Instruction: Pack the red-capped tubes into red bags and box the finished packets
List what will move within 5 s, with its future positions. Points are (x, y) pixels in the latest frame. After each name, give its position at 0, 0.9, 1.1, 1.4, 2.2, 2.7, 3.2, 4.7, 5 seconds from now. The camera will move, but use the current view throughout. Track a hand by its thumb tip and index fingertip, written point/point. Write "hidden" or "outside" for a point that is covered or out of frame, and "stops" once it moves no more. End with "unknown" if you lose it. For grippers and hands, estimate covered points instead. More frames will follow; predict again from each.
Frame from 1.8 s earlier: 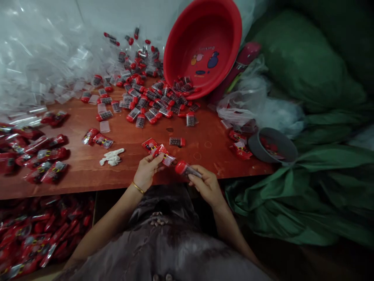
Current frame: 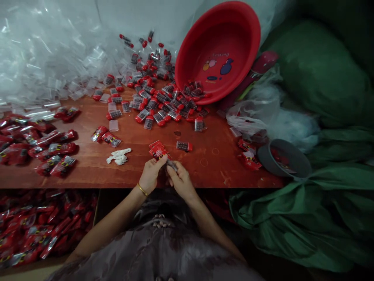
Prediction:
red printed bag: (154, 147) (154, 147) (154, 147) (154, 147) (154, 147) (161, 147) (163, 142) (167, 154) (167, 155)
red-capped tube: (184, 146) (184, 146) (184, 146) (184, 146) (184, 146) (184, 146) (184, 146) (191, 154) (189, 156)
left hand: (170, 156)/(170, 162) (166, 157)/(168, 157) (170, 162)/(174, 160) (163, 162)/(164, 160) (121, 154)/(122, 153) (161, 150)/(161, 148) (160, 151)/(156, 138) (172, 151)/(167, 153) (170, 152)/(166, 155)
right hand: (166, 165)/(165, 166) (162, 171)/(160, 170) (162, 167)/(159, 168) (154, 164)/(158, 168) (172, 158)/(173, 152) (174, 157)/(173, 154) (166, 145)/(165, 152) (185, 160)/(188, 154) (190, 158)/(192, 153)

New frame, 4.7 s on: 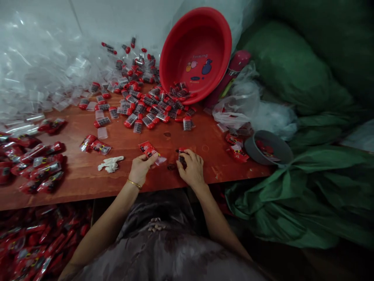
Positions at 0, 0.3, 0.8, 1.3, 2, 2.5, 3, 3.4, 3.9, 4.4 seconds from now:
red printed bag: (155, 157) (156, 159) (158, 162) (157, 158) (154, 154) (156, 149) (156, 150) (152, 153) (152, 155) (162, 150)
red-capped tube: (182, 154) (181, 156) (172, 175) (168, 169) (167, 165) (164, 165) (164, 161) (162, 164) (164, 163) (169, 161)
left hand: (161, 154)/(157, 156) (160, 154)/(157, 158) (164, 159)/(161, 160) (167, 165)/(163, 162) (167, 158)/(166, 160) (162, 156)/(163, 163) (161, 157)/(167, 165) (160, 160)/(167, 166) (166, 157)/(169, 158) (169, 159)/(172, 161)
right hand: (177, 161)/(179, 154) (182, 158)/(183, 153) (178, 176)/(172, 175) (173, 169)/(168, 168) (168, 169)/(164, 166) (170, 165)/(165, 166) (168, 165)/(164, 168) (169, 165)/(165, 165) (168, 166)/(164, 166) (173, 164)/(169, 165)

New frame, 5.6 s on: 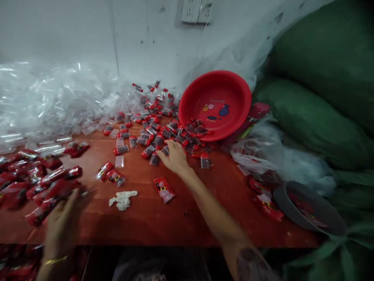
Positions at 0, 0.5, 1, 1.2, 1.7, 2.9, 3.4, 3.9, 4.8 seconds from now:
red printed bag: (164, 189) (164, 189) (164, 189) (164, 189) (164, 189) (168, 186) (173, 190) (173, 192) (168, 207)
bunch of red-capped tubes: (161, 142) (166, 149) (192, 171) (196, 172) (200, 171) stops
right hand: (156, 151)/(162, 143) (148, 144)/(152, 136) (177, 171)/(179, 157) (172, 178)/(173, 168) (173, 173)/(176, 168) (177, 190)/(173, 199) (183, 189)/(178, 196) (183, 198)/(177, 203) (198, 213)/(187, 202)

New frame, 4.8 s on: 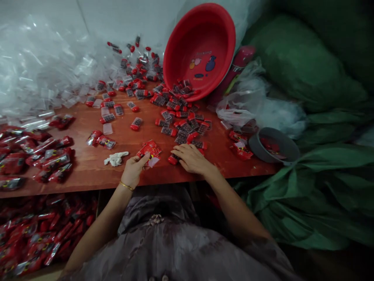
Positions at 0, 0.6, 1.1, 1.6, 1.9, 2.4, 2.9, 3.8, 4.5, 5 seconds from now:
red printed bag: (152, 154) (155, 160) (153, 160) (156, 152) (156, 150) (150, 149) (146, 147) (150, 150) hidden hidden
red-capped tube: (175, 158) (173, 172) (169, 171) (168, 166) (167, 165) (163, 162) (159, 160) (157, 159) hidden hidden
red-capped tube: (196, 155) (196, 155) (196, 155) (196, 155) (196, 155) (196, 155) (196, 155) (196, 155) (186, 157) (185, 157)
left hand: (152, 154)/(149, 158) (154, 154)/(155, 158) (157, 157)/(156, 161) (164, 161)/(161, 157) (160, 157)/(163, 161) (156, 155)/(162, 159) (153, 149)/(155, 151) (157, 152)/(161, 153) (121, 146)/(119, 141) (152, 148)/(153, 144)
right hand: (181, 159)/(172, 153) (173, 178)/(171, 166) (168, 175)/(166, 166) (166, 168)/(166, 160) (164, 167)/(165, 158) (160, 163)/(162, 156) (155, 164)/(157, 155) (155, 163)/(160, 169) (180, 159)/(187, 150) (179, 160)/(181, 154)

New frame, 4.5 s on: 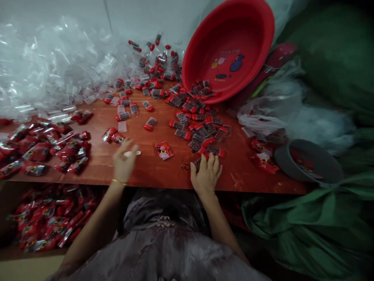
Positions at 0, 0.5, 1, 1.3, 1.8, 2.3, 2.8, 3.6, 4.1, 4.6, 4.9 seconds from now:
red printed bag: (164, 151) (165, 151) (171, 150) (176, 155) (176, 156) (177, 161) (177, 161) (170, 156) (166, 155) (110, 147) (95, 147)
red-capped tube: (200, 162) (200, 163) (206, 164) (206, 164) (205, 163) (191, 177) (188, 176) (186, 170) (177, 166) hidden hidden
red-capped tube: hidden hidden hidden hidden hidden hidden hidden hidden hidden (193, 145) (193, 158)
left hand: (135, 145)/(132, 140) (165, 150)/(166, 146) (172, 152)/(171, 151) (178, 156)/(175, 155) (177, 151)/(173, 154) (179, 155)/(175, 156) (179, 157)/(178, 157) (182, 162)/(180, 164) (177, 160)/(174, 166) (113, 144)/(118, 147) (144, 148)/(140, 142)
right hand: (193, 164)/(201, 155) (192, 166)/(194, 159) (176, 153)/(173, 161) (178, 157)/(174, 162) (201, 163)/(208, 166) (188, 180)/(186, 178) (185, 176)/(184, 176) (181, 171)/(180, 169) (176, 169)/(175, 168) (186, 148)/(190, 141) (197, 164)/(192, 153)

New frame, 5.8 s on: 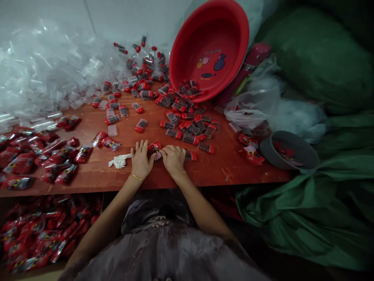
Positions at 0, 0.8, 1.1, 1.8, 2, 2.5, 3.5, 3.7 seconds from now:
red printed bag: (155, 150) (161, 142) (165, 139) (165, 151) (165, 152) (161, 157) stops
red-capped tube: (189, 155) (189, 155) (189, 155) (189, 155) (189, 155) (183, 159) (174, 174) (178, 170)
left hand: (153, 153)/(146, 142) (160, 147)/(158, 146) (154, 142)/(149, 133) (164, 151)/(164, 152) (166, 153)/(162, 154) (160, 154)/(159, 157) (166, 160)/(164, 165) (170, 165)/(167, 163)
right hand: (160, 151)/(162, 152) (167, 145)/(166, 147) (172, 143)/(169, 145) (165, 152)/(165, 163) (169, 153)/(167, 156) (189, 164)/(194, 158) (173, 178)/(173, 181) (175, 173)/(173, 175)

